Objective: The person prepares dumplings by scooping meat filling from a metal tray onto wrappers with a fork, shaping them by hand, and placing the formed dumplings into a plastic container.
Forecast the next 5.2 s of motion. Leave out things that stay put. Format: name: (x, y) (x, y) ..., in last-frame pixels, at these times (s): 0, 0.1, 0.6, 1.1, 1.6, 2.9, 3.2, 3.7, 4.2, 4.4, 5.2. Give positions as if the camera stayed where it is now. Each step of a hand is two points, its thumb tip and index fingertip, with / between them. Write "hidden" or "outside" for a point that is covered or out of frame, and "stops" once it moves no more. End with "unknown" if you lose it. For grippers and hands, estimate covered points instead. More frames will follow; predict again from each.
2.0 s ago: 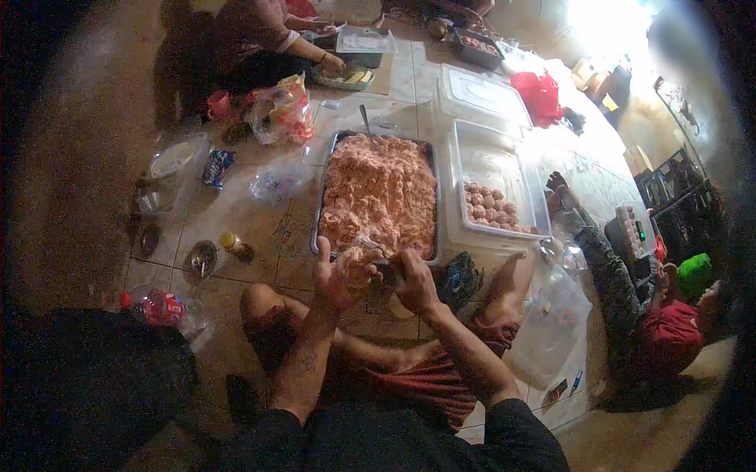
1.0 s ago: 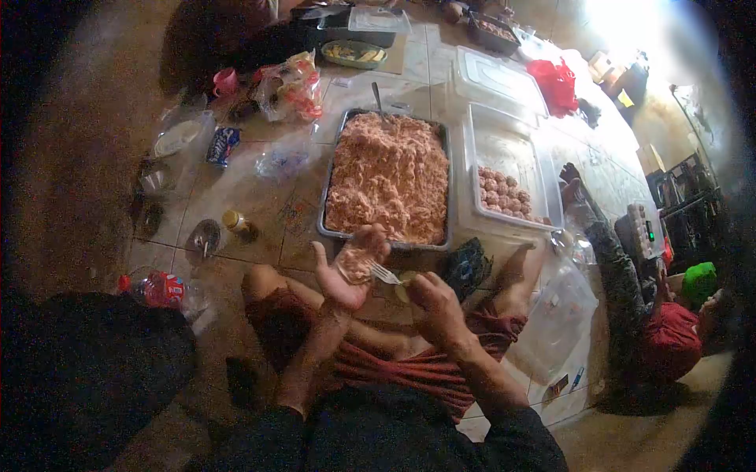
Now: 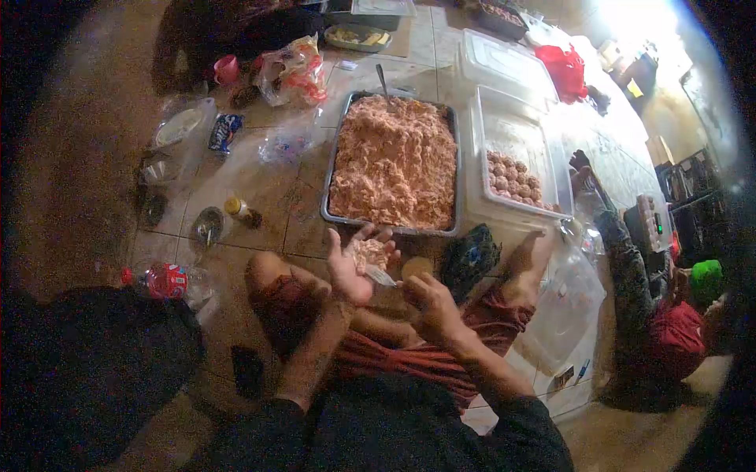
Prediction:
metal fork: (390, 281) (395, 275) (401, 272) (403, 258) (413, 257) (420, 200) (408, 211) (448, 203) (420, 225) (426, 235) (392, 269)
left hand: (327, 230)/(374, 227) (328, 232)/(378, 234) (332, 229)/(385, 237) (326, 226)/(378, 229) (335, 238)/(374, 232) (340, 202)/(392, 218) (334, 200)/(391, 207) (321, 211)/(379, 212) (331, 220)/(401, 225) (332, 220)/(397, 238) (330, 230)/(380, 227)
right hand: (406, 300)/(404, 280) (416, 296)/(412, 278) (423, 287)/(415, 268) (427, 280)/(428, 264) (435, 269)/(433, 260) (436, 220)/(438, 212) (424, 226)/(424, 215) (456, 208)/(462, 198) (434, 238)/(435, 225) (441, 245)/(437, 237) (408, 294)/(407, 275)

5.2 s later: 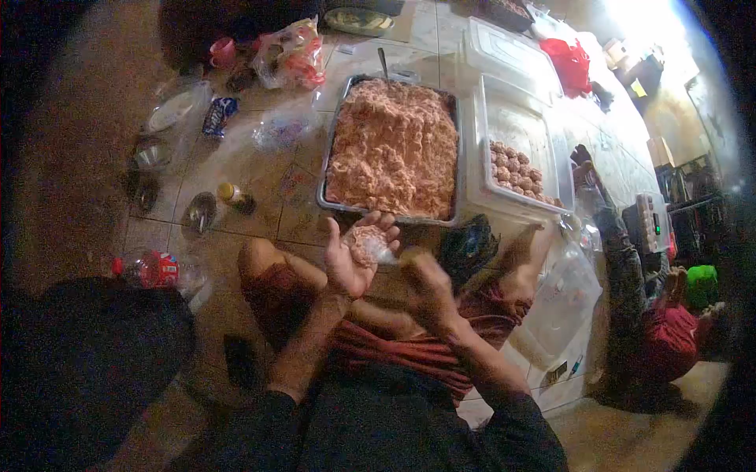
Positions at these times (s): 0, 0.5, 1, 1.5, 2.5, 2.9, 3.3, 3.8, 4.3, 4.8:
metal fork: (389, 258) (419, 245) (422, 225) (401, 255) (406, 279) (418, 269) (409, 284) (393, 275) (404, 276) (405, 214)
meat dumpling with round wrapper: (366, 244) (364, 255) (387, 258) (379, 249) (375, 256) (367, 254) (371, 246) (384, 259) (382, 259) (349, 242)
left hand: (326, 217)/(379, 215) (337, 222)/(387, 233) (392, 257)/(398, 241) (392, 254)/(387, 253) (401, 270)/(389, 248) (389, 266)/(382, 253) (396, 261)/(382, 237) (413, 281)/(394, 261) (395, 272)/(385, 259) (374, 250)/(369, 247)
right hand: (405, 285)/(405, 265) (427, 261)/(430, 250) (423, 244)/(426, 229) (417, 279)/(414, 259) (407, 292)/(397, 287) (425, 285)/(419, 277) (407, 301)/(400, 296) (396, 288)/(391, 279) (424, 298)/(419, 281) (417, 233)/(417, 223)

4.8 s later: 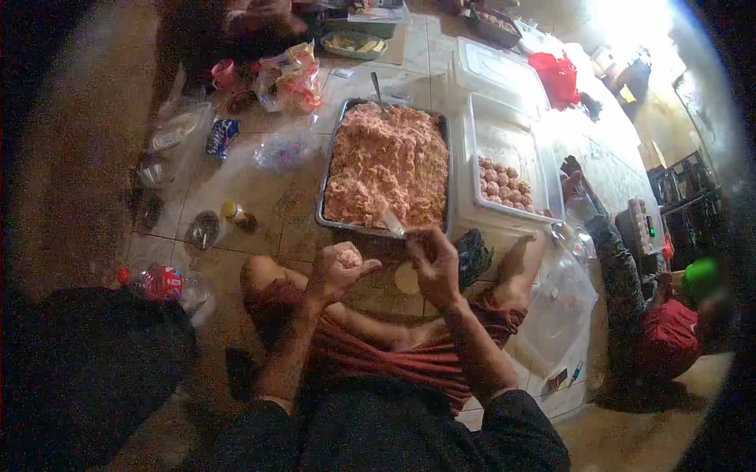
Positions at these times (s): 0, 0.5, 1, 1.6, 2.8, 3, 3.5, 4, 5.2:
metal fork: (398, 229) (387, 274) (394, 270) (404, 262) (387, 276) (425, 243) (422, 225) (390, 264) (404, 270)
meat dumpling with round wrapper: (347, 257) (362, 266) (365, 268) (370, 262) (365, 266) (332, 265) (337, 275) (353, 267) (355, 268)
left hand: (370, 264)/(366, 261) (380, 278)/(371, 265) (388, 275)/(376, 265) (387, 270)/(377, 259) (384, 280)/(370, 265) (360, 273)/(347, 259) (362, 287)/(346, 272) (380, 281)/(365, 266) (383, 284)/(370, 268)
right hand: (410, 247)/(410, 237) (412, 287)/(407, 279) (414, 289)/(411, 277) (425, 291)/(422, 272) (411, 287)/(407, 279) (439, 258)/(439, 246) (440, 238)/(432, 222) (413, 275)/(412, 264) (422, 285)/(426, 279)

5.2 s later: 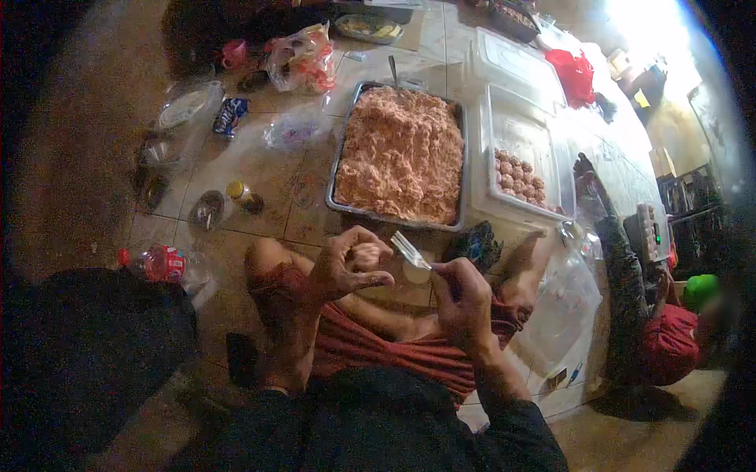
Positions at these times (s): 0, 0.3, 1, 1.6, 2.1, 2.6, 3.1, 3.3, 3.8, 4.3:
metal fork: (418, 260) (415, 258) (443, 232) (459, 218) stops
meat dumpling with round wrapper: (365, 255) (358, 252) (424, 225) (553, 170) (528, 170) (536, 173) stops
blue cloth: (476, 247) (476, 247) (476, 247) (476, 247) (476, 247) (476, 247) (498, 265) (458, 220) (501, 213) (503, 256)
left hand: (395, 273)/(382, 256) (389, 266)/(374, 253) (382, 224)/(403, 215) (362, 266)/(368, 288) (358, 280)/(371, 257) (356, 230)/(405, 241) (372, 186)/(440, 189) (436, 203)/(467, 192) (496, 262)/(507, 181) (515, 227)/(532, 174)
right hand: (435, 277)/(440, 271) (430, 275)/(436, 271) (434, 228)/(435, 209) (556, 166)/(555, 166) (532, 159)/(534, 168) (474, 257)/(480, 242) (496, 259)/(509, 242) (462, 208)/(489, 188) (517, 210)/(520, 199) (515, 251)/(518, 240)

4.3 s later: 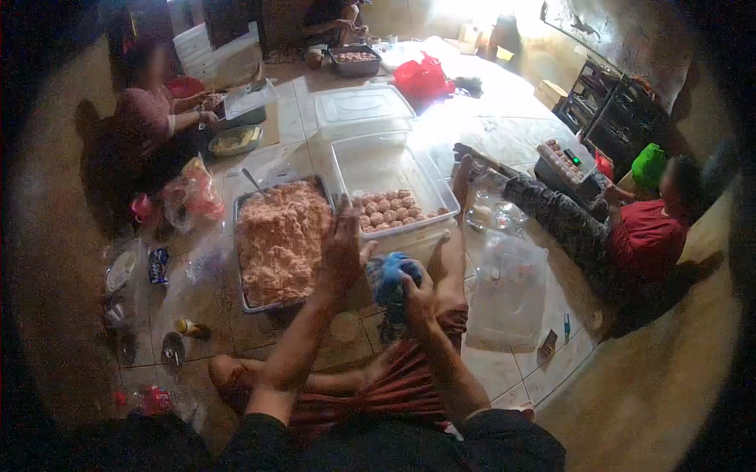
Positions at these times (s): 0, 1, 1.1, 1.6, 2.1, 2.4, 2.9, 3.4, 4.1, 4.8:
metal fork: (341, 274) (341, 274) (341, 274) (341, 274) (336, 254) (320, 229) (319, 216) (321, 219) (329, 262) (300, 325)
meat dumpling with round wrapper: hidden hidden hidden (344, 326) (344, 326) (344, 326) (345, 327) (345, 326) (316, 329) (280, 317)
blue cloth: (393, 283) (366, 280) (387, 262) (346, 291) stops
left hand: (385, 255)/(368, 206) (357, 301)/(365, 285) (358, 309)/(366, 293) (330, 326)/(324, 321) (344, 332)/(343, 324) (341, 330)/(342, 322) (352, 341)/(351, 326) (351, 345)/(351, 323) (298, 322)/(315, 317) (240, 308)/(277, 286)
right hand: (396, 275)/(396, 263) (367, 270)/(391, 256) (397, 256)/(418, 248) (389, 256)/(397, 250) (340, 254)/(335, 243) (327, 229)/(323, 217) (329, 212)/(327, 211) (328, 218)/(326, 211) (341, 260)/(335, 257) (322, 328)/(312, 321)

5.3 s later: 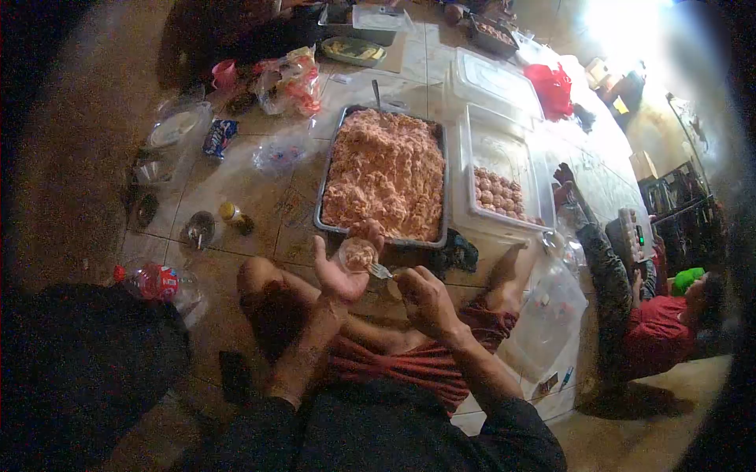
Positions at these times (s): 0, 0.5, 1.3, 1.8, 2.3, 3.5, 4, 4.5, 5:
metal fork: (385, 274) (385, 275) (417, 244) (393, 267) (376, 277) (377, 294) (385, 281) (388, 278) (399, 277)
meat dumpling with round wrapper: (358, 255) (331, 258) (363, 281) (360, 278) (356, 262) (358, 273) (354, 272) (365, 272) (367, 260)
left hand: (316, 232)/(359, 221) (292, 241)/(327, 226) (340, 242)/(384, 259) (332, 237)/(388, 258) (318, 237)/(365, 238) (324, 244)/(373, 243) (322, 240)/(372, 241) (335, 239)/(381, 246) (341, 233)/(385, 241)
right hand: (409, 290)/(401, 279) (404, 288)/(401, 275) (435, 244)/(435, 237) (410, 267)/(404, 253) (400, 288)/(398, 279) (394, 306)/(396, 301) (408, 300)/(405, 285) (413, 293)/(409, 278) (423, 284)/(423, 277)

